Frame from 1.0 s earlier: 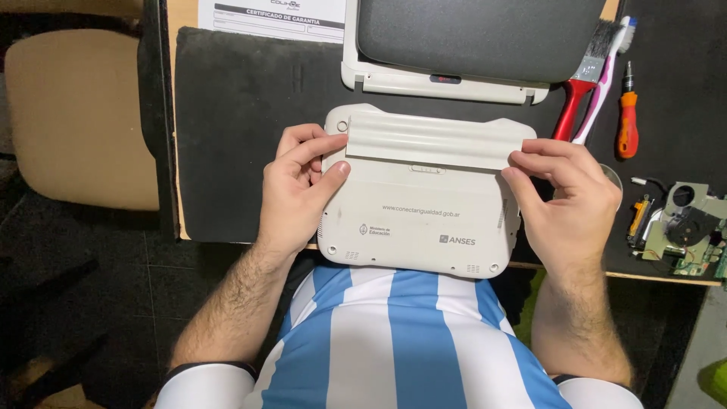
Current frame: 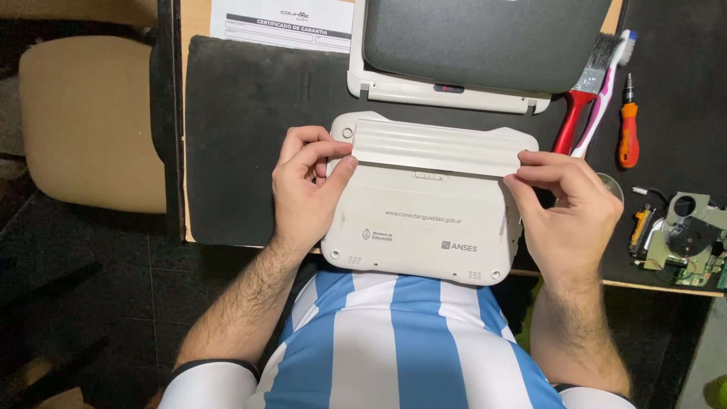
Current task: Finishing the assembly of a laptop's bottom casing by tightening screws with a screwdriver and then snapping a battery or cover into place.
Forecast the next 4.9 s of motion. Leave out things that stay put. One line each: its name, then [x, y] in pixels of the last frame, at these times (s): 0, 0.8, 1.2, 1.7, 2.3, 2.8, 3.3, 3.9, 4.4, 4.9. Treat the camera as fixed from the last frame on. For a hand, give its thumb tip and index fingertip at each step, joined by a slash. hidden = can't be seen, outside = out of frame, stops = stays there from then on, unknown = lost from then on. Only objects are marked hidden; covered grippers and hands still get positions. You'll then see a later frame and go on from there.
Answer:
white laptop with stickered lid: [425, 199] [425, 199] [425, 199] [425, 199] [425, 202] [418, 197] [412, 169] [290, 178] [242, 84] [240, 75]
long white laptop battery: [437, 149] [434, 144] [434, 144] [434, 144] [434, 144] [424, 130] hidden hidden hidden hidden
left hand: [352, 157]/[352, 150] [398, 197]/[393, 166] [413, 207]/[397, 170] [412, 205]/[396, 171] [360, 183]/[324, 147] [340, 185]/[303, 136] [236, 247]/[260, 134] [231, 183]/[220, 127] [269, 207]/[205, 144] [259, 180]/[225, 146]
right hand: [511, 172]/[520, 175] [475, 191]/[476, 174] [441, 209]/[447, 183] [431, 210]/[442, 180] [498, 260]/[523, 232] [494, 257]/[548, 199] [454, 263]/[495, 227] [364, 203]/[366, 140] [306, 118]/[325, 59] [300, 142]/[314, 65]

